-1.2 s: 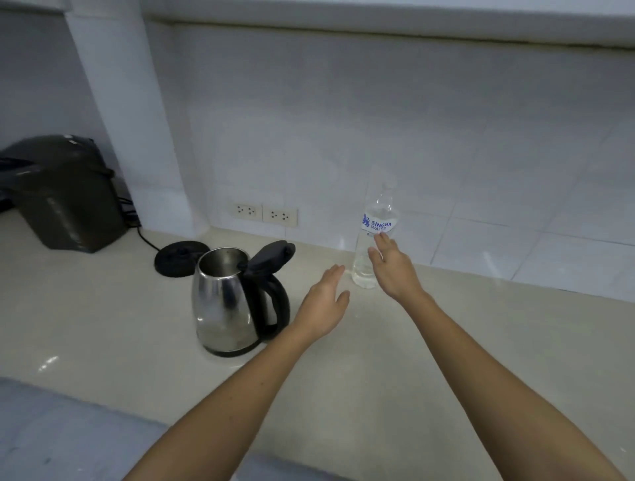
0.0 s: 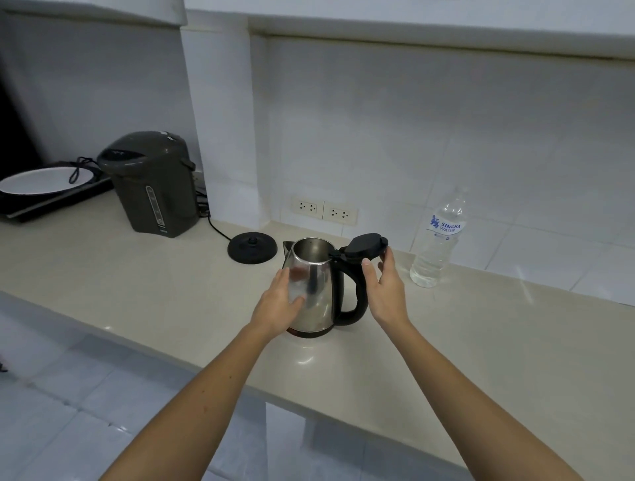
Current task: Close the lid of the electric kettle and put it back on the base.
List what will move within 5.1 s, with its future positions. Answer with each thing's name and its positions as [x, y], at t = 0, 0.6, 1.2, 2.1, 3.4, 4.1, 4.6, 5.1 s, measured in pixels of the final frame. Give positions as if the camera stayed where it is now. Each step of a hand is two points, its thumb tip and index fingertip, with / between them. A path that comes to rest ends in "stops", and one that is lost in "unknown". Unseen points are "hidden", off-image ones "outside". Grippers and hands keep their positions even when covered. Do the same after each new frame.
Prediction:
left hand: [302, 297]/[288, 269] [312, 290]/[288, 251] [309, 297]/[284, 251] [308, 297]/[283, 252] [306, 295]/[282, 254] stops
right hand: [366, 259]/[379, 242] [366, 246]/[390, 235] [298, 228]/[314, 208] [303, 233]/[325, 250] [312, 237]/[319, 249] [363, 267]/[372, 260] [348, 294]/[363, 283] [352, 293]/[351, 281]

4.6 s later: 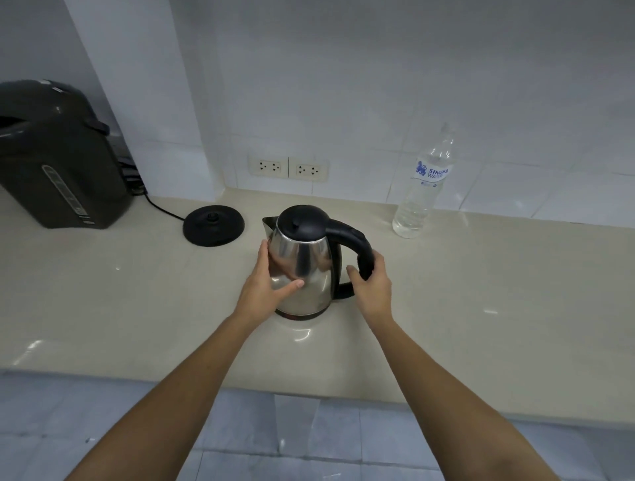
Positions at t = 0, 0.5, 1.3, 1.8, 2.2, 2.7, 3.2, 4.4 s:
stainless steel electric kettle with black lid and handle: [306, 266] [304, 266] [204, 183] [199, 186] [200, 186] [199, 189] [205, 188] [199, 189]
left hand: [304, 282]/[266, 237] [302, 280]/[265, 238] [196, 192]/[181, 162] [193, 195]/[179, 171] [192, 194]/[180, 161] [191, 196]/[183, 171] [199, 191]/[180, 172] [199, 193]/[178, 169]
right hand: [350, 268]/[362, 252] [354, 265]/[351, 252] [249, 184]/[248, 170] [238, 184]/[238, 172] [239, 191]/[239, 179] [239, 196]/[238, 183] [245, 181]/[246, 161] [239, 184]/[245, 150]

